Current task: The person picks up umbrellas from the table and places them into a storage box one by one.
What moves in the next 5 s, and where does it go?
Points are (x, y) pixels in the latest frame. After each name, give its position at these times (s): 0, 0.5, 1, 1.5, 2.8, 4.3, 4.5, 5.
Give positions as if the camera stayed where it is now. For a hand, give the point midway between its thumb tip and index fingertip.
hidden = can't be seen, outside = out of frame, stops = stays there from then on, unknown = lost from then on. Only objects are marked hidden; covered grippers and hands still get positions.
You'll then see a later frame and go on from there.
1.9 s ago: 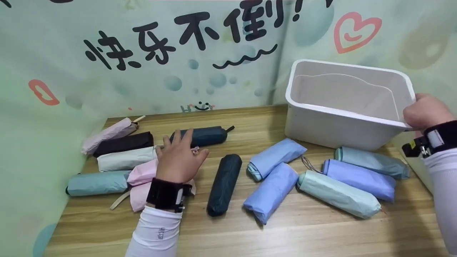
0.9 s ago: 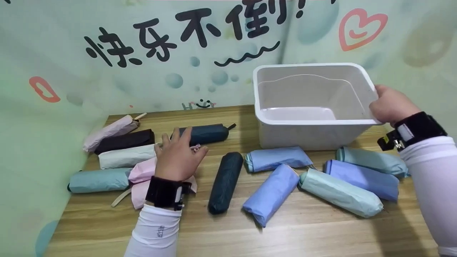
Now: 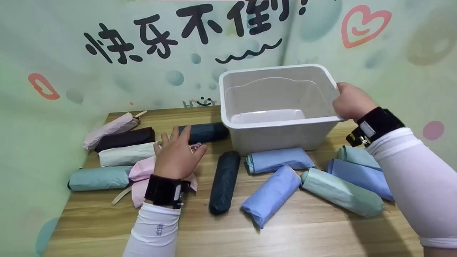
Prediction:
white plastic storage box: (278, 109) (271, 108) (266, 108) stops
dark teal folded umbrella: (224, 183) (224, 183) (224, 183) (224, 183) (226, 173) (229, 96) (234, 81) (237, 83)
right hand: (333, 93) (324, 92) (321, 91) stops

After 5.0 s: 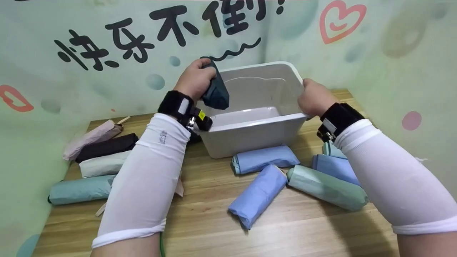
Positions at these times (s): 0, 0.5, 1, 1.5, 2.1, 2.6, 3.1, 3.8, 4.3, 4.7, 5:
dark teal folded umbrella: (216, 86) (215, 95) (217, 110) (217, 116) (219, 118) (233, 118) stops
dark teal folded umbrella: (162, 141) (162, 141) (162, 141) (162, 141) (162, 141) (162, 141) (162, 141) (162, 141) (162, 141) (183, 143) (183, 142)
left hand: (211, 61) (216, 67) (224, 86) (223, 96) (221, 101) (221, 90) (212, 70) (160, 79) (173, 116) (176, 127) (176, 131)

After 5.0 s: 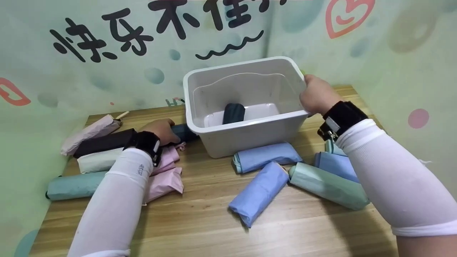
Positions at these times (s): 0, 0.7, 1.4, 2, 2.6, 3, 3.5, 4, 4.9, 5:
dark teal folded umbrella: (179, 133) (179, 132) (170, 114) (146, 84) (164, 64) (189, 66) (213, 80) (217, 87) (219, 96) (221, 97)
left hand: (175, 128) (174, 133) (164, 116) (143, 86) (161, 50) (187, 51) (204, 58) (211, 63) (219, 80) (220, 81)

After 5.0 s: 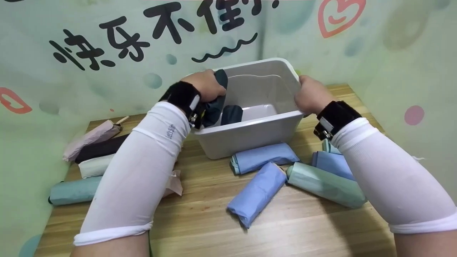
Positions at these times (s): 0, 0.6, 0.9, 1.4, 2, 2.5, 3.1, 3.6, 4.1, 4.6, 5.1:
dark teal folded umbrella: (215, 99) (218, 105) (219, 109) (220, 114) (220, 116) (213, 119) stops
left hand: (216, 83) (220, 81) (226, 86) (228, 94) (219, 99) (218, 93) (205, 61) (174, 53) (138, 68) (121, 91) (111, 108)

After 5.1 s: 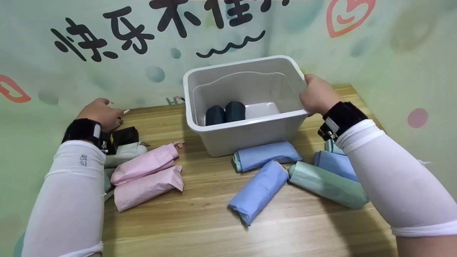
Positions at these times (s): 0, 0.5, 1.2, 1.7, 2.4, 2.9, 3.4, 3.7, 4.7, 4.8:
left hand: (112, 100) (109, 124) (110, 135) (108, 138) (112, 137) (113, 138) (116, 139) (121, 132) stops

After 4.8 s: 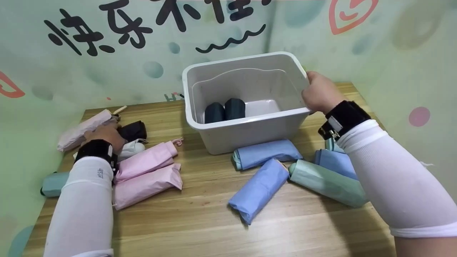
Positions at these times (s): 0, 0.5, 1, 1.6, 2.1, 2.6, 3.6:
black folded umbrella: (129, 132) (131, 131) (132, 132) (131, 132) (128, 128) (118, 114) (129, 85)
left hand: (121, 128) (122, 127) (122, 127) (122, 126) (120, 124) (114, 114) (128, 76)

